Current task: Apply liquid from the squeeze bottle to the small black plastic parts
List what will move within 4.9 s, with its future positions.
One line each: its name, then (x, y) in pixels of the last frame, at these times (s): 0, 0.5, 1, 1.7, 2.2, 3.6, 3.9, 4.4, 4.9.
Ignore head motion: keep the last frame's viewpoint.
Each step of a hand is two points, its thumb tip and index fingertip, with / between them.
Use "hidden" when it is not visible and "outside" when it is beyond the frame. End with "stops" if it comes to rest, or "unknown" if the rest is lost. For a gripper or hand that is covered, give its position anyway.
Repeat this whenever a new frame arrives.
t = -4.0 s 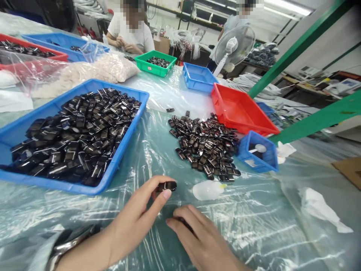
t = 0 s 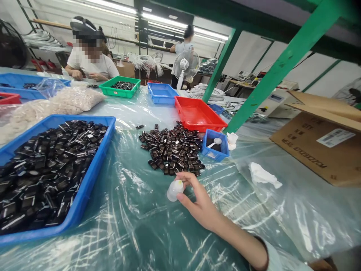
translucent squeeze bottle with yellow nozzle: (175, 190) (176, 190) (177, 182) (169, 184) (174, 184) (177, 199) (179, 201) (176, 201) (175, 200)
small black plastic part: hidden (152, 165) (143, 183) (140, 191) (138, 199) (143, 209) (143, 212) (146, 218) (143, 213)
right hand: (177, 192)/(176, 176) (171, 199)/(170, 180) (173, 187)/(172, 176) (165, 191)/(163, 179) (175, 189)/(174, 176) (183, 204)/(176, 193) (183, 209)/(176, 195) stops

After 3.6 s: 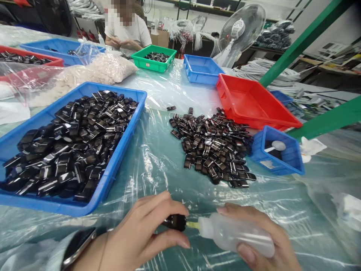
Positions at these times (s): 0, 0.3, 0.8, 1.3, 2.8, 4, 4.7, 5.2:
translucent squeeze bottle with yellow nozzle: (236, 234) (236, 235) (236, 237) (235, 237) (233, 231) (223, 187) (213, 189) (213, 189)
small black plastic part: (175, 222) (176, 225) (177, 230) (176, 228) (179, 226) (166, 192) (170, 200) (178, 221)
left hand: (192, 237)/(189, 219) (191, 242)/(187, 221) (186, 247)/(187, 223) (192, 249)/(186, 225) (188, 237)/(187, 221) (166, 191)/(173, 207) (173, 204)/(181, 201) (184, 230)/(185, 222)
right hand: (238, 238)/(220, 210) (234, 241)/(220, 213) (240, 247)/(219, 215) (236, 246)/(219, 214) (240, 237)/(221, 212) (212, 192)/(211, 177) (189, 206)/(178, 210) (192, 219)/(190, 230)

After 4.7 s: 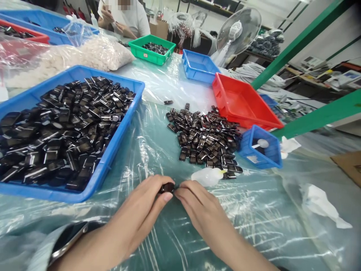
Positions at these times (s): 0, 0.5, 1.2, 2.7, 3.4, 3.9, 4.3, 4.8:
translucent squeeze bottle with yellow nozzle: (208, 177) (208, 177) (208, 177) (208, 177) (210, 179) (212, 181) (212, 183) (226, 210)
small black plastic part: (167, 188) (175, 206) (176, 215) (178, 215) hidden hidden hidden hidden
small black plastic part: hidden hidden hidden hidden hidden (169, 177) (166, 194) (165, 185)
left hand: (169, 191)/(177, 189) (181, 213)/(181, 207) (183, 219)/(180, 216) (186, 220)/(179, 210) (189, 162)/(191, 149) (176, 175)/(173, 186) (179, 193)/(167, 206) (169, 188)/(177, 180)
right hand: (183, 194)/(173, 198) (189, 202)/(186, 213) (187, 205)/(185, 212) (183, 206)/(175, 210) (201, 182)/(203, 174) (203, 185)/(203, 174) (206, 186)/(202, 170) (225, 217)/(214, 191)

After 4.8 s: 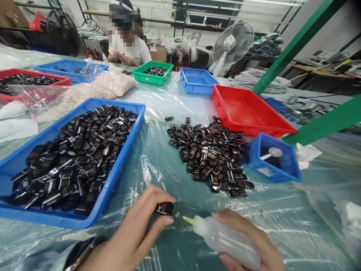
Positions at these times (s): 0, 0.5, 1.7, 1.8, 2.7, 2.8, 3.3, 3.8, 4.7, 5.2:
translucent squeeze bottle with yellow nozzle: (226, 240) (224, 243) (223, 245) (223, 245) (225, 239) (224, 238) (224, 238) (226, 238) (209, 196) (209, 196)
small black plastic part: (164, 209) (171, 221) (170, 229) (170, 229) (175, 227) (175, 229) (174, 228) (177, 230) (160, 203) (168, 222)
left hand: (168, 212)/(176, 203) (174, 230)/(181, 215) (176, 237)/(182, 222) (176, 238)/(181, 222) (176, 232)/(187, 213) (177, 236)/(188, 217) (176, 236)/(186, 218) (178, 236)/(188, 218) (162, 203)/(170, 204) (166, 226)/(179, 221)
right hand: (228, 248)/(215, 215) (223, 253)/(210, 220) (223, 257)/(209, 221) (225, 258)/(211, 222) (224, 256)/(210, 217) (221, 254)/(207, 217) (220, 247)/(211, 218) (221, 250)/(212, 218) (198, 236)/(182, 234) (183, 213)/(171, 212)

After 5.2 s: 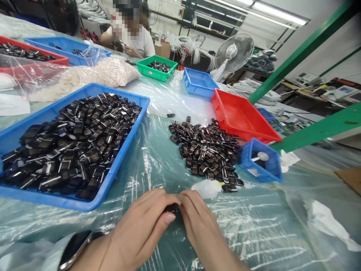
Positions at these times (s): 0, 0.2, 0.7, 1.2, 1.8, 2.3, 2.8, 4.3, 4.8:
translucent squeeze bottle with yellow nozzle: (206, 189) (206, 189) (206, 189) (206, 189) (206, 189) (206, 189) (208, 192) hidden (218, 217)
small black plastic part: (172, 208) (171, 206) (175, 216) (179, 223) (180, 231) hidden hidden hidden hidden
small black plastic part: hidden hidden hidden hidden hidden hidden hidden (169, 192) (173, 202)
left hand: (171, 211)/(183, 207) (168, 209)/(184, 204) (177, 221)/(184, 214) (185, 233)/(187, 224) (192, 247)/(194, 229) (160, 173)/(160, 152) (193, 171)/(195, 165) (169, 196)/(181, 186) (176, 207)/(185, 196)
right hand: (182, 202)/(171, 202) (184, 205)/(171, 201) (185, 210)/(178, 215) (190, 219)/(192, 221) (185, 230)/(183, 219) (214, 195)/(229, 172) (206, 196)/(206, 183) unknown

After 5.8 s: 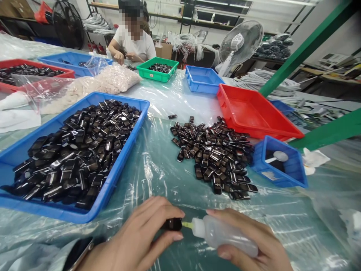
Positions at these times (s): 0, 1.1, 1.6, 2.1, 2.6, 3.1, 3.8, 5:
translucent squeeze bottle with yellow nozzle: (225, 236) (225, 233) (222, 234) (223, 237) (202, 189) (193, 185) (193, 185) (206, 196)
small black plastic part: (173, 224) (173, 224) (172, 226) (173, 223) (160, 197) (164, 202) (176, 227) hidden
left hand: (179, 231)/(186, 221) (177, 235)/(180, 229) (182, 233)/(180, 227) (176, 228)/(181, 227) (160, 199)/(167, 196) (163, 207)/(176, 196) (176, 235)/(189, 220) (185, 163)/(189, 155)
right hand: (213, 242)/(211, 214) (212, 251)/(208, 217) (217, 246)/(207, 214) (215, 244)/(210, 216) (201, 192)/(203, 179) (179, 203)/(169, 191) (183, 231)/(189, 231) (200, 201)/(204, 185)

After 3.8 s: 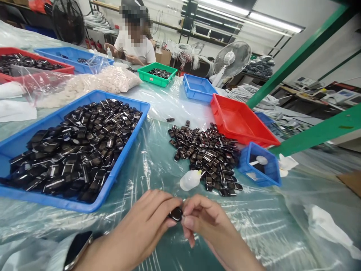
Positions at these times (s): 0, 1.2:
translucent squeeze bottle with yellow nozzle: (191, 180) (201, 190)
left hand: (176, 220)/(187, 209) (182, 163)/(185, 155)
right hand: (182, 216)/(187, 218) (195, 196)/(199, 182)

